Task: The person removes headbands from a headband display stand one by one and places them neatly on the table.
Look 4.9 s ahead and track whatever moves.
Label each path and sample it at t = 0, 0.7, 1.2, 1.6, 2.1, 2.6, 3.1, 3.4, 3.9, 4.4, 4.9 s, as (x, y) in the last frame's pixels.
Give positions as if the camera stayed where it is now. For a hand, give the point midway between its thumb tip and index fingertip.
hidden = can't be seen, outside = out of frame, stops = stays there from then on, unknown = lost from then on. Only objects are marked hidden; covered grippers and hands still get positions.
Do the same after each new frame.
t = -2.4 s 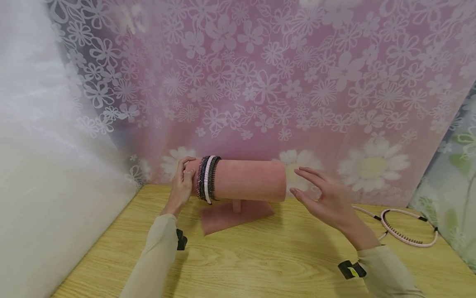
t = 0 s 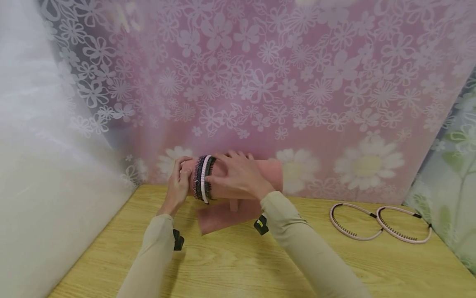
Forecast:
black toothed headband: (210, 177) (210, 178) (216, 178) (221, 178) (226, 179) (232, 179) (240, 179) (245, 179) (253, 180) (259, 180) (265, 181)
right hand: (215, 167) (215, 168) (220, 168) (225, 168) (230, 168) (235, 169) (243, 169) (248, 170) (257, 170) (261, 171) (267, 172)

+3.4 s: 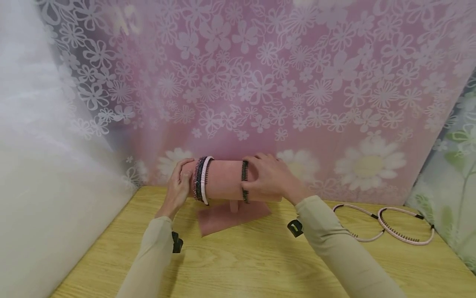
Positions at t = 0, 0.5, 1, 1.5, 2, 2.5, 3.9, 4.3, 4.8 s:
black toothed headband: (245, 180) (253, 181) (258, 182) (264, 182) (271, 182) (276, 181) (287, 178) (298, 188) (300, 203)
right hand: (247, 171) (256, 172) (261, 173) (266, 173) (271, 173) (276, 172) (295, 182) (303, 192) (300, 211)

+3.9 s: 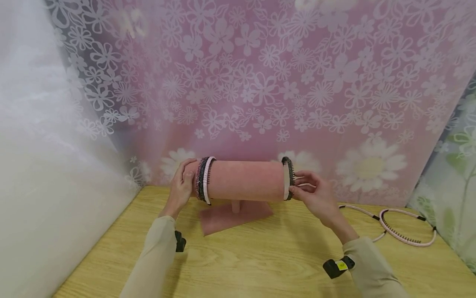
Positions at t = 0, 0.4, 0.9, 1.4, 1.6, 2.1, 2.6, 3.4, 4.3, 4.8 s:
black toothed headband: (289, 178) (299, 188) (301, 203) (299, 213) (302, 215) (307, 216) stops
right hand: (296, 183) (304, 192) (301, 212) (297, 223) (296, 224) (299, 227) (303, 219) (287, 175) (240, 165) (221, 163)

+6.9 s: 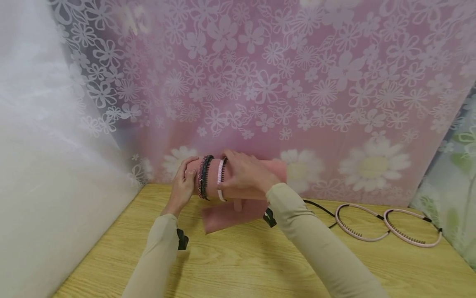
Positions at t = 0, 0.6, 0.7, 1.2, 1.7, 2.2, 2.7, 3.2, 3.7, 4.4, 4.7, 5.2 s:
pale pink toothed headband: (220, 179) (226, 179) (227, 179) (236, 180) (247, 180) (254, 181) (264, 181) (273, 181) (280, 180) (280, 175) (282, 174) (291, 177)
right hand: (225, 172) (231, 176) (233, 176) (241, 174) (250, 174) (259, 174) (267, 175) (276, 176) (279, 175) (286, 178) (290, 179) (298, 184)

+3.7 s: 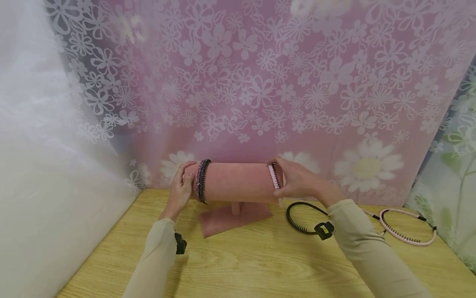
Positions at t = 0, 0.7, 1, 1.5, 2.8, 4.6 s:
pale pink toothed headband: (276, 182) (276, 177) (278, 176) (287, 179) (344, 211) hidden
right hand: (275, 178) (282, 180) (286, 181) (294, 186) (345, 218) unknown

